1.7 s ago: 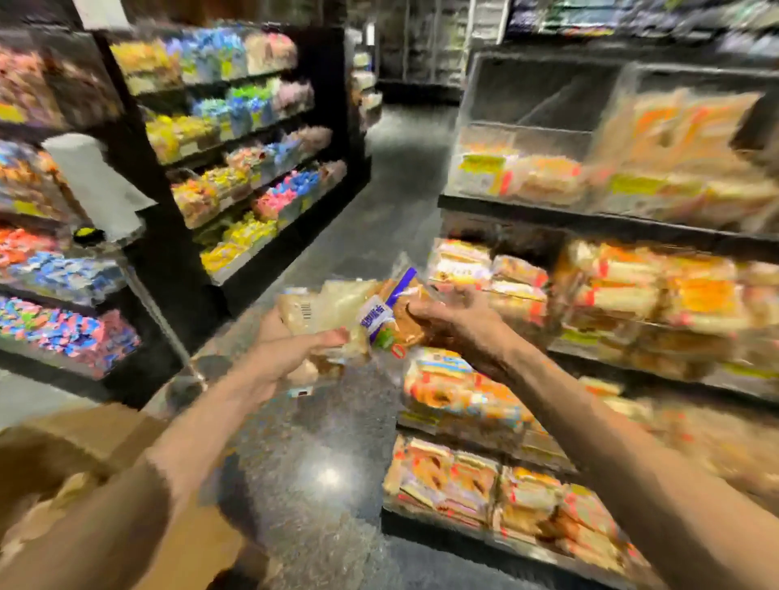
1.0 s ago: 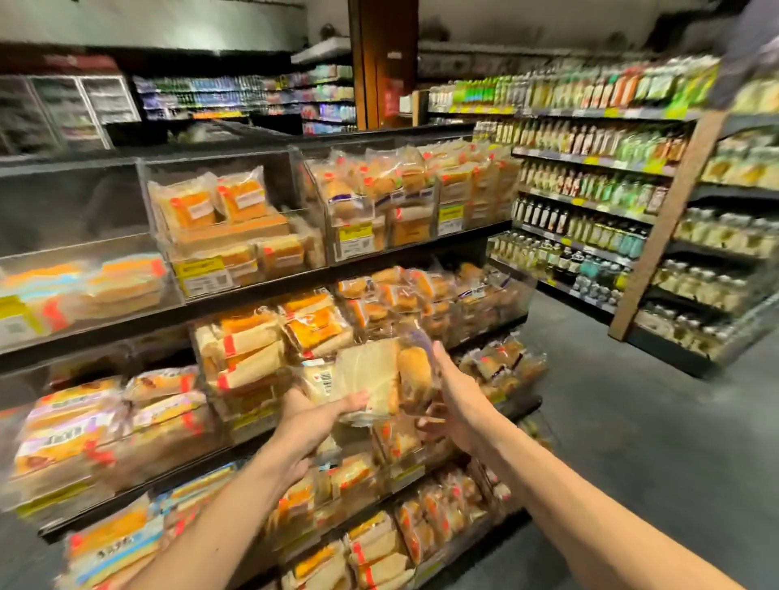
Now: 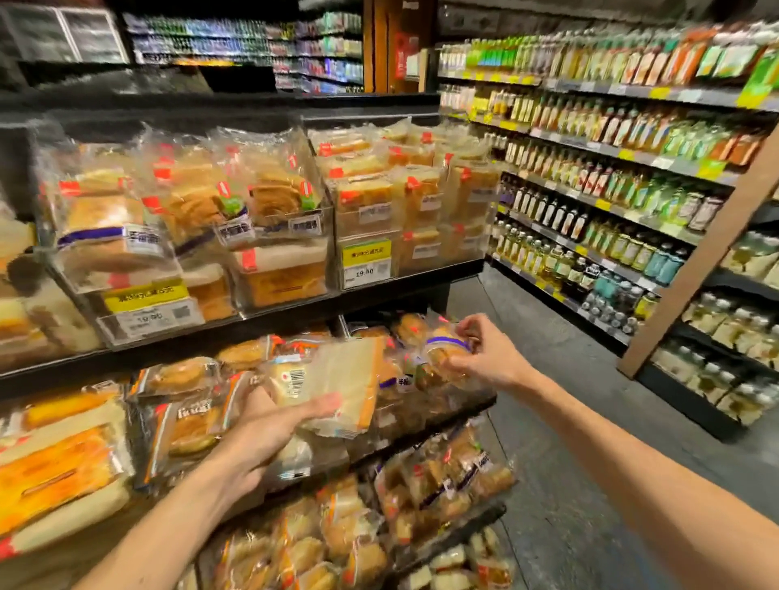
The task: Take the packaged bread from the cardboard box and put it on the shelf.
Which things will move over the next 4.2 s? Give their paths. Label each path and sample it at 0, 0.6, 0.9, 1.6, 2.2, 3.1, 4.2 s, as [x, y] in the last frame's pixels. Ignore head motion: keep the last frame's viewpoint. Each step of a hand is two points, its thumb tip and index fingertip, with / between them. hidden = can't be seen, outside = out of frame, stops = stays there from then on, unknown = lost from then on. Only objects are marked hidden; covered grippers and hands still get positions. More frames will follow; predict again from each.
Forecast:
round bun in purple-striped wrapper: [446, 353] [365, 332] [365, 331] [389, 334] hidden hidden hidden
blue-label sandwich bread pack: [344, 383] [353, 379] [362, 370] [306, 407] outside outside outside
blue-label sandwich bread pack: [288, 382] [299, 392] [313, 386] [239, 455] outside hidden hidden
left hand: [342, 398]/[287, 377] [358, 403]/[320, 387] [375, 384]/[322, 377] [274, 404]/[242, 415] outside unknown
right hand: [440, 361]/[457, 331] [379, 337]/[373, 319] [377, 347]/[369, 335] [309, 423]/[300, 407] outside outside outside

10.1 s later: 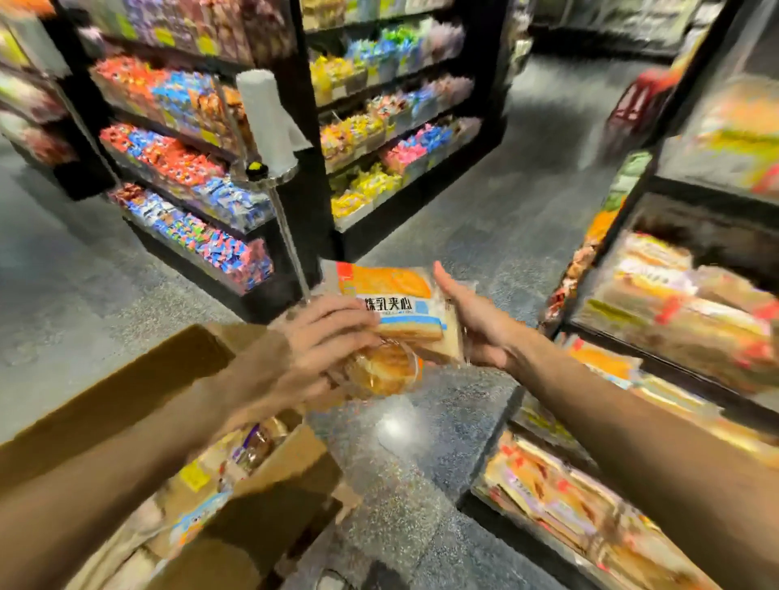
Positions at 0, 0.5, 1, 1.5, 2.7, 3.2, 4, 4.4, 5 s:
round bun in orange-trimmed wrapper: [383, 367] outside outside outside outside hidden hidden hidden hidden
blue-label sandwich bread pack: [389, 302] outside outside outside outside outside outside outside outside
blue-label sandwich bread pack: [448, 335] hidden hidden hidden hidden hidden outside outside outside
left hand: [352, 355]/[377, 331] outside outside outside outside outside outside outside outside
right hand: [435, 274]/[400, 307] outside outside outside outside outside outside outside outside

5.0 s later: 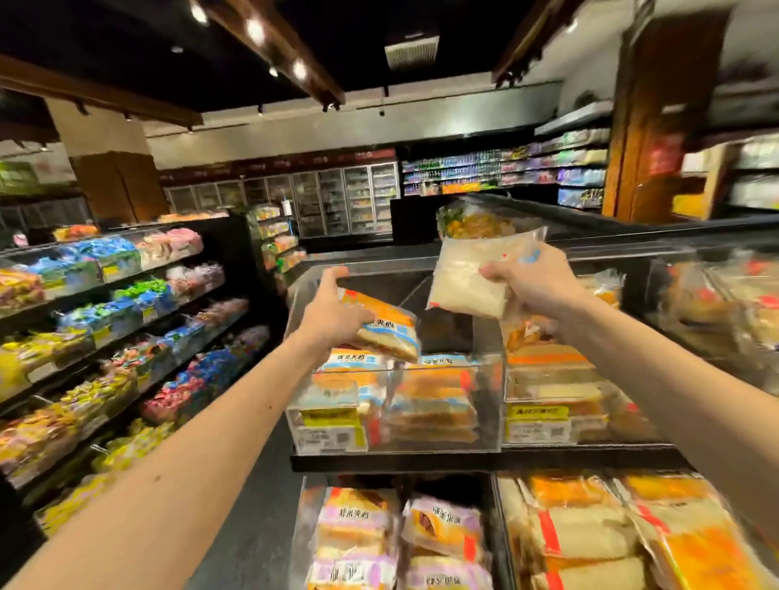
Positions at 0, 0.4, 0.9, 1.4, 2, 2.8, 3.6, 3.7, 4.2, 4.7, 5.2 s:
blue-label sandwich bread pack: [380, 325] [433, 360] [430, 365] [430, 365] [430, 365] hidden hidden hidden hidden hidden hidden
blue-label sandwich bread pack: [477, 276] [455, 299] [443, 300] [436, 317] [422, 318] [427, 354] [429, 357] [429, 357] [429, 357] hidden hidden
blue-label sandwich bread pack: hidden hidden hidden [374, 308] [356, 318] [353, 314] [365, 322] [366, 325] [365, 346] hidden hidden
left hand: [377, 315]/[352, 274] [401, 376]/[417, 367] [420, 359]/[411, 268] [360, 318]/[360, 311] [353, 324]/[349, 322] [350, 317]/[348, 316] [349, 335]/[350, 330] [342, 329]/[350, 326] [358, 353]/[350, 343] [224, 384]/[217, 391] unknown
right hand: [475, 269]/[493, 254] [459, 294]/[477, 283] [449, 290]/[463, 287] [437, 308]/[445, 309] [429, 301]/[439, 288] [415, 334]/[419, 342] [386, 338]/[392, 323] [381, 344]/[393, 315] [378, 344]/[378, 344] [265, 383]/[266, 360] unknown

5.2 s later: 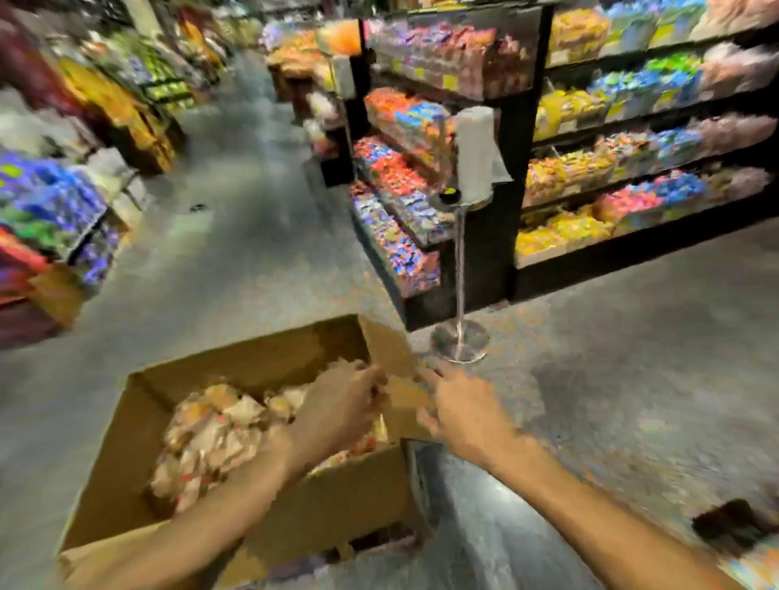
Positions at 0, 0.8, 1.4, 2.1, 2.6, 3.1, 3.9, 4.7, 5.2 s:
round bun in purple-striped wrapper: [220, 395] [220, 395] [220, 403] [224, 408] [236, 382] [274, 374] hidden hidden hidden
round bun in orange-trimmed wrapper: hidden [142, 458] [144, 478] [143, 472] [122, 444] [175, 379] hidden hidden hidden
left hand: [386, 400]/[386, 387] [187, 452]/[168, 449] [172, 463]/[153, 477] [168, 483]/[154, 464] [123, 473]/[128, 440] [173, 419]/[182, 374] unknown
right hand: [415, 400]/[414, 365] [227, 418]/[231, 404] [176, 433]/[190, 406] [214, 432]/[201, 411] [231, 420]/[207, 406] [260, 394]/[256, 360] unknown

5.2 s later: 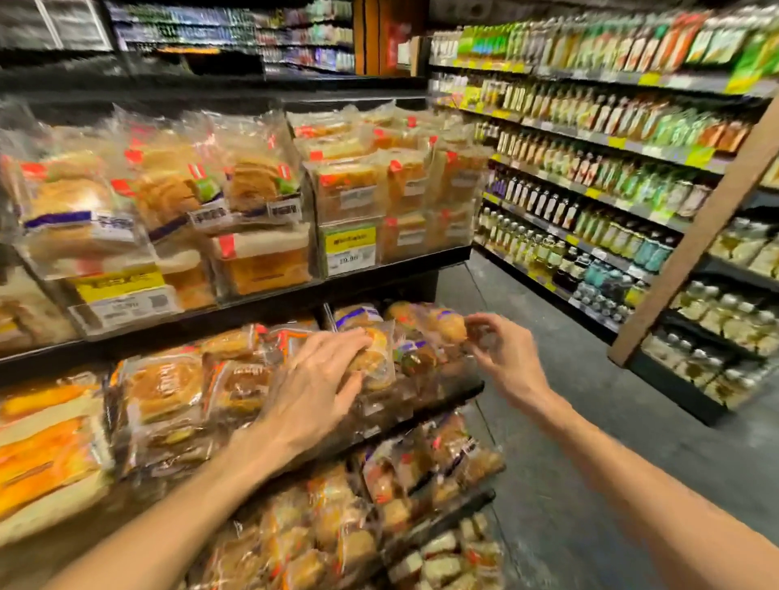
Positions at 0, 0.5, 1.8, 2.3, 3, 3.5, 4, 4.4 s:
round bun in purple-striped wrapper: [446, 326] [400, 304] [403, 304] [403, 304] [403, 304] hidden hidden hidden
round bun in orange-trimmed wrapper: [370, 356] [405, 320] [406, 301] [356, 309] [292, 325] [248, 342] hidden hidden
left hand: [359, 375]/[364, 339] [393, 346]/[390, 322] [386, 351]/[409, 310] [357, 337]/[355, 325] [308, 362]/[305, 328] outside unknown
right hand: [463, 351]/[466, 324] [419, 306]/[414, 297] [410, 307]/[408, 305] [365, 322]/[370, 322] [332, 329]/[335, 320] [30, 497]/[51, 453] unknown

